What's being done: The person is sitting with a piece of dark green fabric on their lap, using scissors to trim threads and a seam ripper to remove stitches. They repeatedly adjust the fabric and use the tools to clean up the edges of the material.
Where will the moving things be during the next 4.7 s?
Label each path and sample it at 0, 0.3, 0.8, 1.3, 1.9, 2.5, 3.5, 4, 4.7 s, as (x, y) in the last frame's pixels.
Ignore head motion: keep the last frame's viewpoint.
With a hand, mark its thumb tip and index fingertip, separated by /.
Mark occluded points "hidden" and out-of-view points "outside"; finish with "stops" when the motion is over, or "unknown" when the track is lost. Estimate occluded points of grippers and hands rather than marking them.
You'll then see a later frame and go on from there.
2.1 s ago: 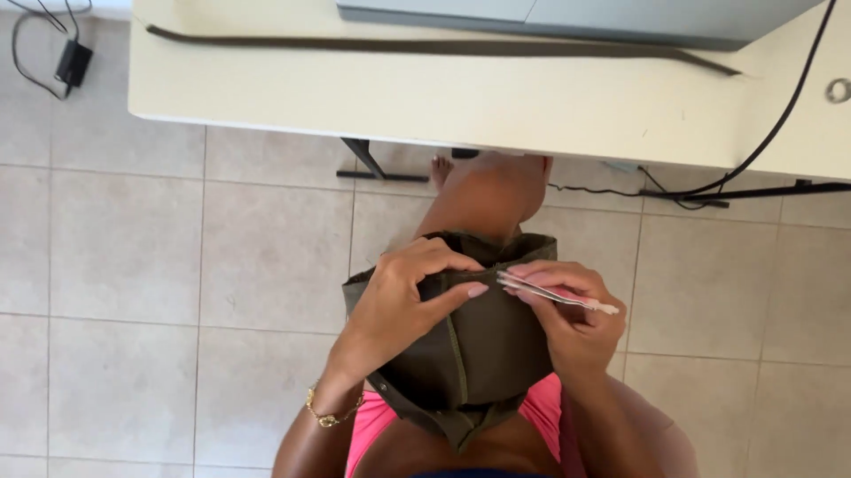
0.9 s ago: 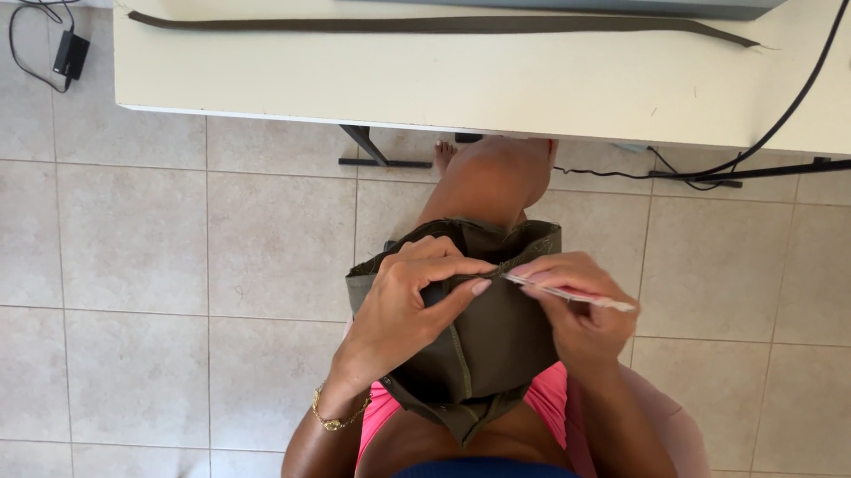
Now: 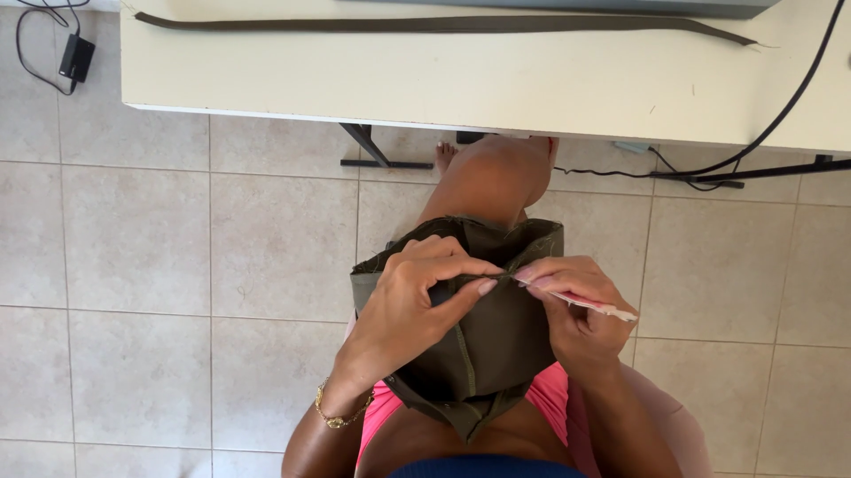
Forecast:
pink metal tweezers: (577, 300) (602, 300) (576, 293) (632, 282) (669, 294) (686, 290) (541, 303) (513, 323) (525, 326)
left hand: (491, 282)/(504, 277) (485, 281)/(495, 277) (490, 285)/(502, 279) (488, 286)/(494, 278) (558, 265)/(562, 242) outside (445, 314)/(451, 296) (460, 311)/(466, 296) (463, 313)/(475, 288)
right hand: (535, 276)/(536, 285) (557, 276)/(554, 285) (534, 275)/(546, 280) (602, 250)/(597, 264) (600, 258)/(624, 267) (633, 263)/(664, 262) (505, 295)/(514, 290) (479, 306)/(487, 307) (490, 307)/(493, 310)

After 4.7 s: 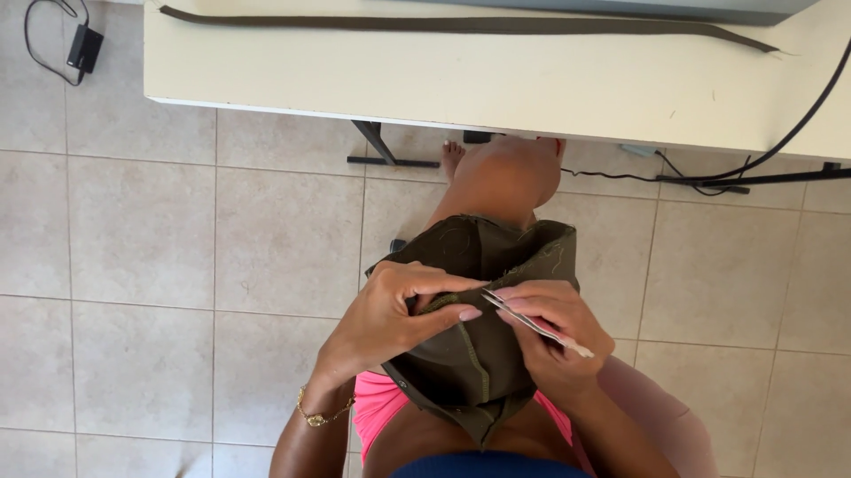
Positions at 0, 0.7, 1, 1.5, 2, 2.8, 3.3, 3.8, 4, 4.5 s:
dark green fabric piece: (476, 327) (488, 324) (490, 328) (505, 332) (508, 342) (506, 333) (479, 350) (507, 349) (496, 325) (498, 320)
pink metal tweezers: (537, 324) (643, 328) (686, 329) (700, 336) (743, 142) (628, 63) (628, 63) (628, 63) (628, 63) (653, 61)
left hand: (477, 310)/(490, 286) (488, 311)/(498, 291) (528, 317)/(508, 302) (524, 323)/(512, 314) (426, 252)/(420, 227) (511, 338)/(480, 334) (418, 385)/(395, 400) (452, 319)/(442, 310) (437, 294)/(427, 290) (458, 314)/(444, 286)
right hand: (501, 305)/(505, 308) (611, 291)/(613, 306) (653, 298)/(653, 301) (648, 282)/(670, 306) (695, 142)/(687, 143) (549, 333)/(531, 272) (599, 357)/(629, 379) (564, 277)/(599, 268) (680, 92)/(681, 81) (672, 63)/(662, 63)

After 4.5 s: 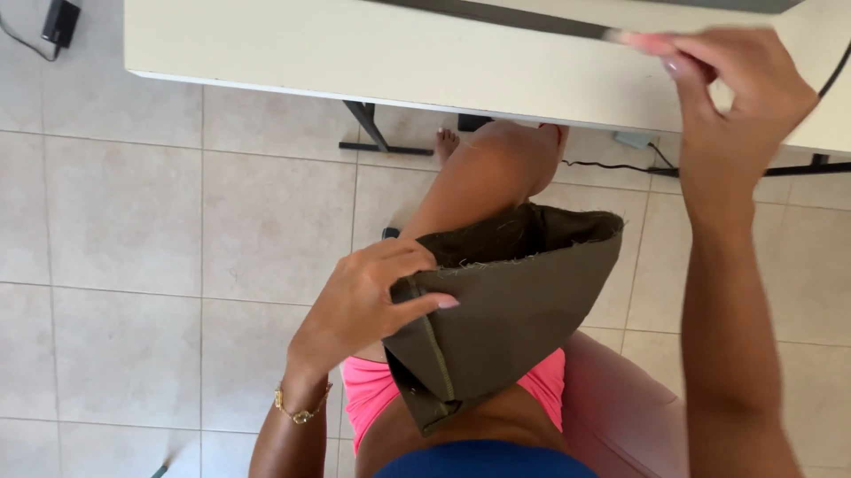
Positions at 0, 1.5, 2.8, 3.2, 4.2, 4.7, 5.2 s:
dark green fabric piece: (495, 308) (509, 318) (505, 322) (504, 324) (505, 339) (511, 336) (505, 343)
pink metal tweezers: (658, 44) (616, 320) (532, 341) (535, 339) (554, 344) (517, 349) (521, 350)
left hand: (453, 301)/(438, 273) (508, 307)/(506, 283) (482, 318)/(483, 291) (482, 321)/(483, 296) (497, 303)/(496, 293) (458, 314)/(460, 295) (447, 317)/(465, 302)
right hand: (675, 47)/(665, 47) (570, 288)/(585, 297) (495, 305)/(508, 312) (499, 305)/(506, 313) (514, 312)/(534, 318) (475, 317)/(492, 326) (485, 311)/(485, 323)

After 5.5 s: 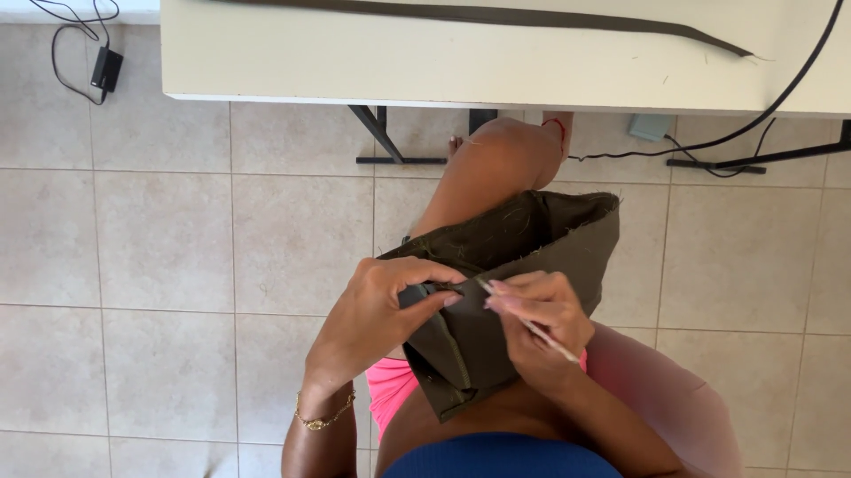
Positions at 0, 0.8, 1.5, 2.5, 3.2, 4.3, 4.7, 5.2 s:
dark green fabric piece: (497, 299) (494, 301) (506, 302) (597, 328) stops
pink metal tweezers: (529, 323) (516, 331) (554, 321) (666, 291) (675, 271) hidden hidden (662, 293)
left hand: (455, 297)/(471, 280) (453, 301)/(471, 271) (475, 269)/(478, 262) outside outside outside outside (345, 160)/(367, 128)
right hand: (488, 294)/(489, 310) (480, 298)/(495, 309) (512, 296)/(520, 298) (621, 272)/(653, 272) (635, 252)/(657, 249) unknown

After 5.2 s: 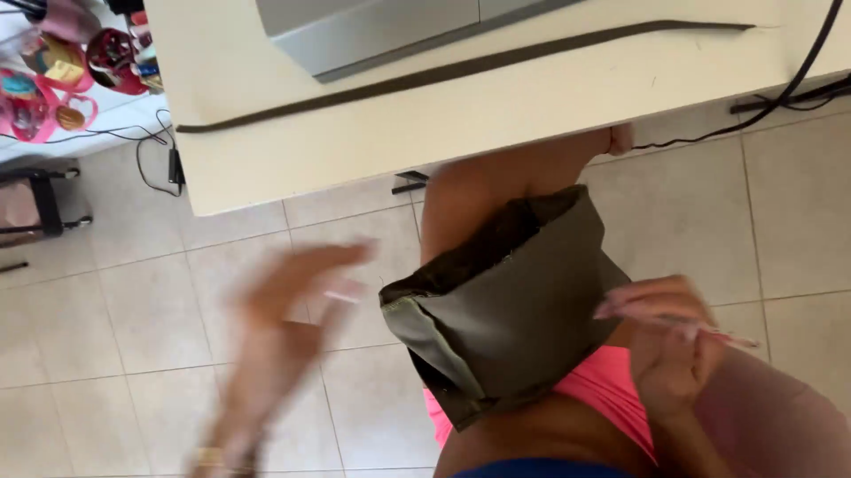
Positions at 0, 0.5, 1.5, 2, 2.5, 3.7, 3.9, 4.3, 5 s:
dark green fabric piece: (499, 312) (506, 329) (480, 328) (487, 326) (486, 326) (496, 323) (498, 324) (505, 323) (501, 317)
pink metal tweezers: (681, 325) (739, 249) (563, 291) (551, 306) (577, 303) (578, 304) (563, 300) (707, 251) (606, 254)
left hand: (330, 280)/(342, 248) (379, 317)/(433, 316) (476, 295)/(479, 286) (481, 303)/(491, 291) (484, 308)/(493, 295) (463, 271)/(470, 269) (489, 286)/(482, 288) (429, 275)/(422, 269) (488, 298)/(474, 311)
right hand: (687, 321)/(627, 310) (731, 259)/(705, 243) (545, 290)/(530, 281) (528, 304)/(523, 294) (545, 292)/(540, 292) (552, 298)/(554, 287) (538, 294)/(537, 286) (686, 229)/(675, 238) (566, 269)/(560, 254)

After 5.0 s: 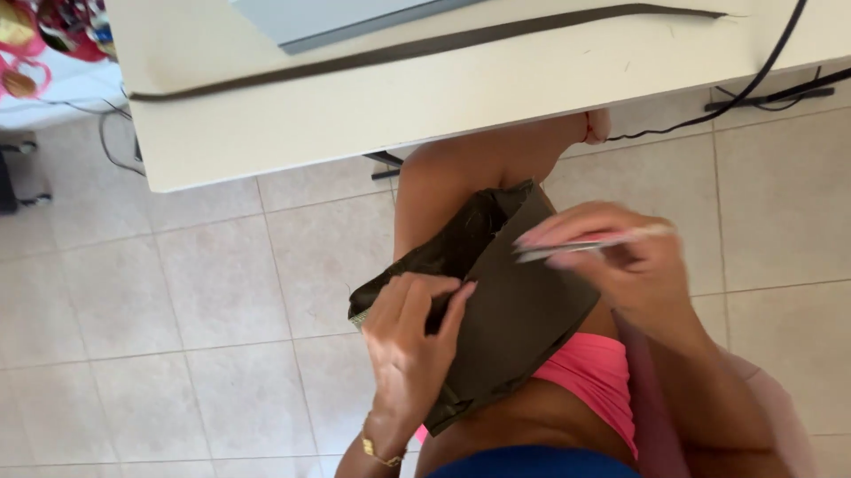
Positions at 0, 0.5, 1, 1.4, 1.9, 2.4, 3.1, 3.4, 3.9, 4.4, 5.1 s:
dark green fabric piece: (481, 303) (440, 292) (441, 291) (441, 292) (455, 294) (476, 305) (483, 309) (485, 310) (484, 316) (492, 314) (494, 315)
pink metal tweezers: (593, 243) (534, 279) (554, 287) (533, 308) (715, 216) (637, 225) (665, 264) (583, 276) (612, 242) (600, 241) (601, 247)
left hand: (468, 282)/(453, 296) (476, 310)/(466, 344) (477, 330)/(471, 358) (474, 335)/(472, 359) (476, 318)/(469, 339) (521, 261)/(507, 235) (510, 252)/(521, 252) (513, 254)/(525, 253) (514, 252)/(530, 231) (522, 263)/(544, 222) (524, 259)/(550, 217)
right hand: (550, 256)/(546, 241) (509, 307)/(497, 293) (515, 310)/(510, 295) (502, 333)/(494, 316) (643, 207)/(640, 209) (582, 224)/(594, 217) (607, 230)/(617, 236) (542, 261)/(556, 260) (612, 244)/(600, 244) (566, 236)/(580, 231) (567, 234)/(580, 234)

